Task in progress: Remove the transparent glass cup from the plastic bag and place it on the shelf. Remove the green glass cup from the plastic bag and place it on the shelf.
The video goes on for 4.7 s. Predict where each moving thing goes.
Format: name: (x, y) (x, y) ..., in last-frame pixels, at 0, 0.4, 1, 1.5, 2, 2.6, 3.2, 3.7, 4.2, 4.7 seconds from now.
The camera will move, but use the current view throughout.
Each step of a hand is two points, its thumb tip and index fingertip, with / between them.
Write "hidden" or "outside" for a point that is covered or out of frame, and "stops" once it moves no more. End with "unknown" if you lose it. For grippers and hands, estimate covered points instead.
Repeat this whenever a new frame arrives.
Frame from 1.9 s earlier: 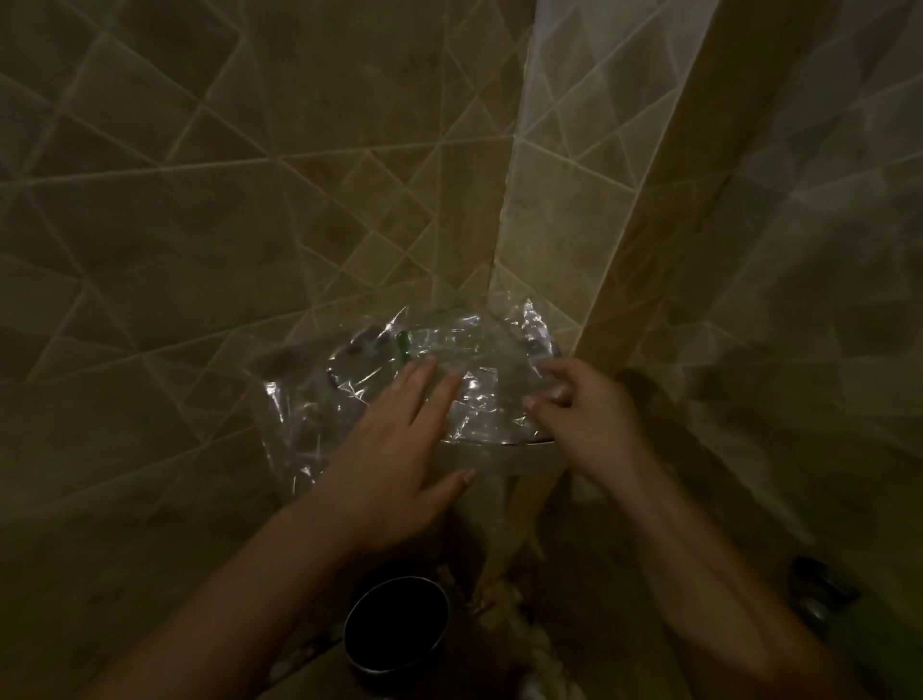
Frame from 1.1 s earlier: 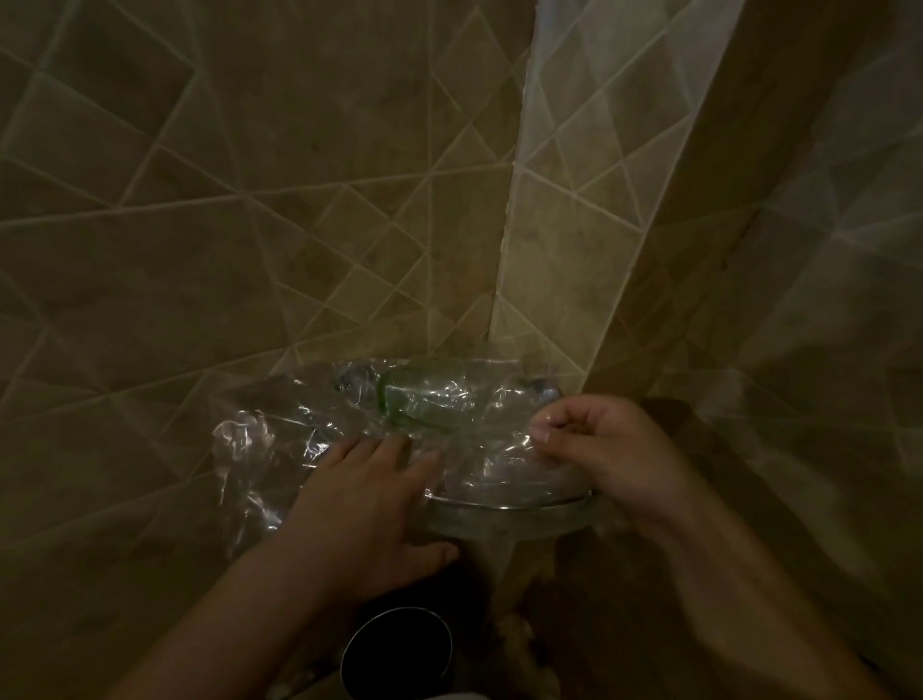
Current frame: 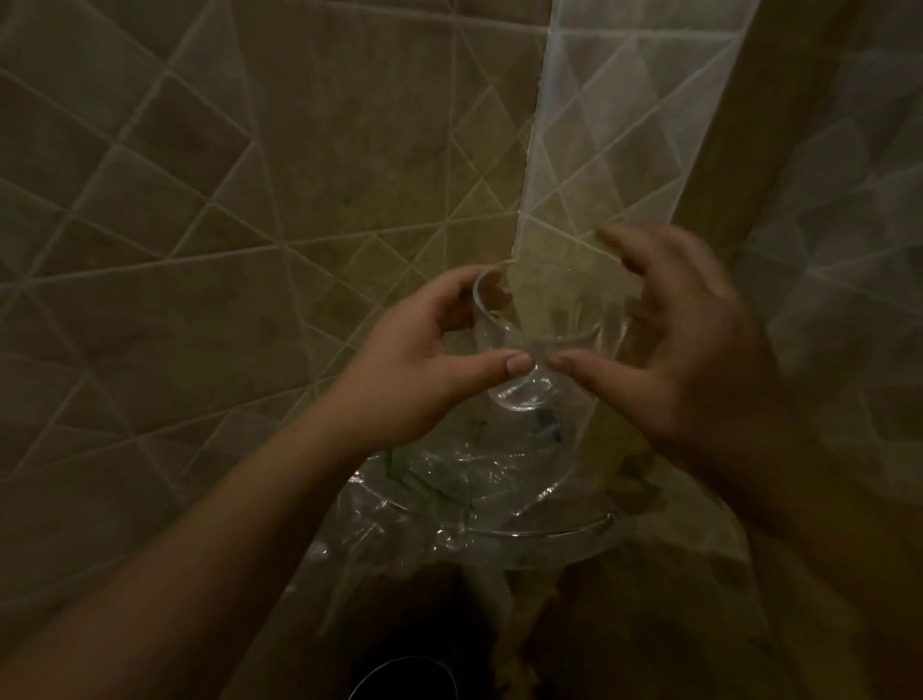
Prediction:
clear glass cup: (534, 332) (540, 245) (501, 355) (510, 377) (526, 386) (525, 399) stops
green glass cup: (431, 482) (431, 482) (431, 482) (431, 482) (431, 482) (431, 482) (558, 466) (465, 396) (428, 416) (425, 420)
clear plastic bag: (454, 512) (454, 512) (454, 512) (454, 512) (454, 512) (431, 502) (426, 508) (434, 537) (413, 565) (378, 572)
left hand: (530, 363)/(524, 275) (527, 257)/(518, 196) (494, 374)/(489, 332) (504, 400)/(501, 355) (513, 404)/(518, 363) (450, 494)/(424, 398) (451, 544)/(426, 426) (466, 574)/(459, 470) (469, 587)/(455, 483) (441, 655)/(474, 547)
right hand: (546, 362)/(580, 243) (545, 238)/(563, 196) (495, 367)/(503, 331) (493, 393)/(507, 363) (546, 396)/(568, 375) (562, 482)/(548, 487) (563, 496)/(567, 506) (495, 409)/(511, 405) (456, 426)/(453, 421) (459, 433)/(457, 414)

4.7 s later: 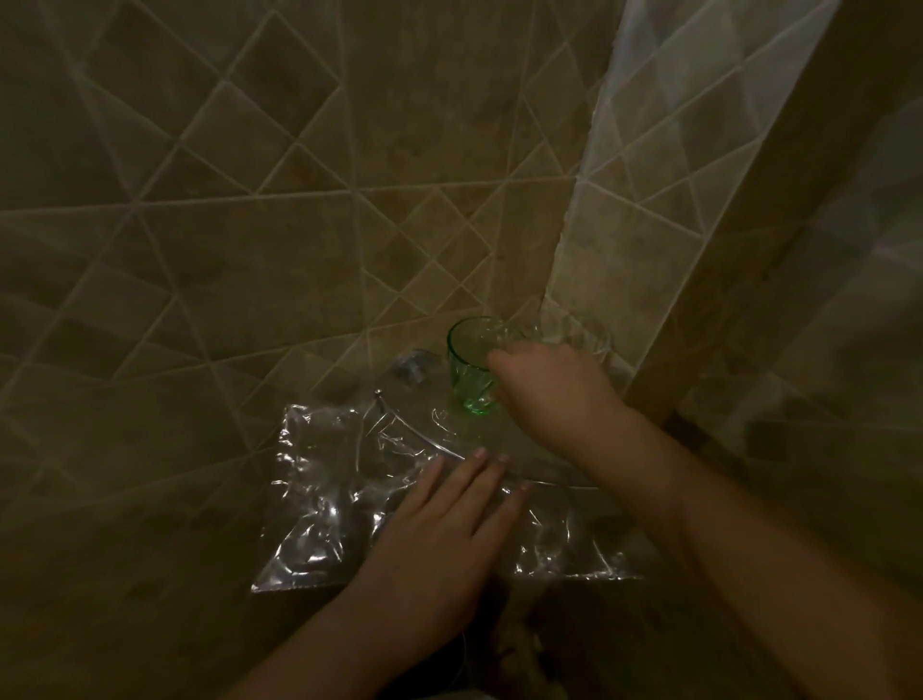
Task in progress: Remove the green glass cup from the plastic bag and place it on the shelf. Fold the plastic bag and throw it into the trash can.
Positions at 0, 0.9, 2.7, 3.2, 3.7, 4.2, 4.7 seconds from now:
green glass cup: (479, 364) (503, 366) stops
clear plastic bag: (425, 498) (525, 461) hidden (712, 565) (605, 530) (552, 486) (539, 499)
left hand: (473, 582)/(511, 491) (501, 374)/(536, 315) (559, 484)/(540, 420) (577, 509)/(555, 460) (449, 445)/(452, 379) (340, 416)/(332, 410) (434, 427)/(440, 410)
right hand: (503, 386)/(501, 369) (563, 547)/(555, 536) unknown

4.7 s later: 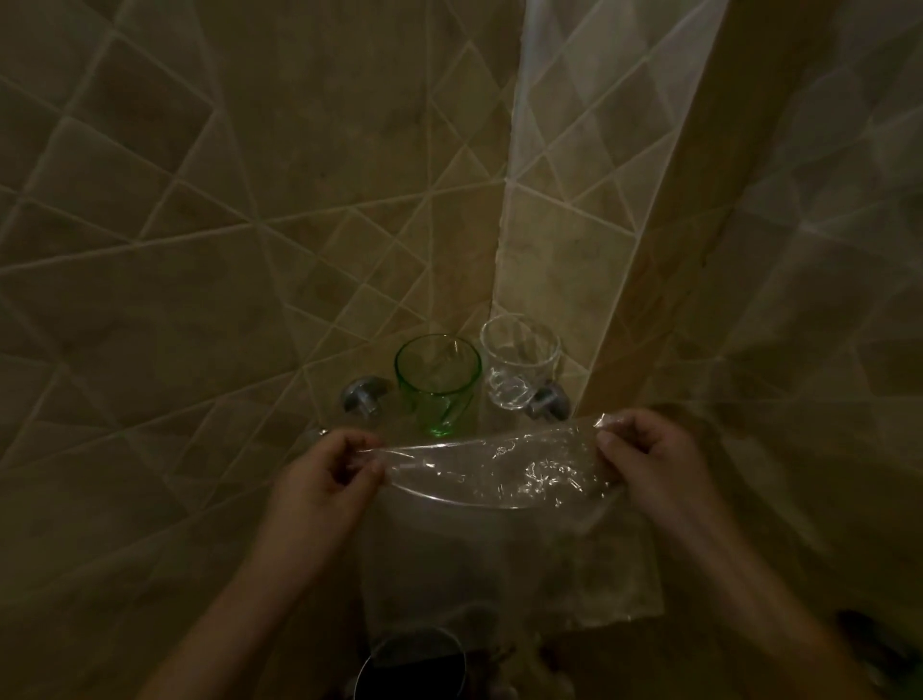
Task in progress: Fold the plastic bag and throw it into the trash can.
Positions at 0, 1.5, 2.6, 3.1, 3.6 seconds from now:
clear plastic bag: (505, 527) (483, 449) (495, 563) (450, 665) outside
left hand: (385, 465)/(388, 447) (416, 414)/(415, 413) (376, 535)/(387, 524) (388, 593)/(379, 572) outside
right hand: (595, 436)/(587, 426) (517, 366)/(505, 364) (612, 463)/(607, 462) (513, 662)/(512, 675) outside

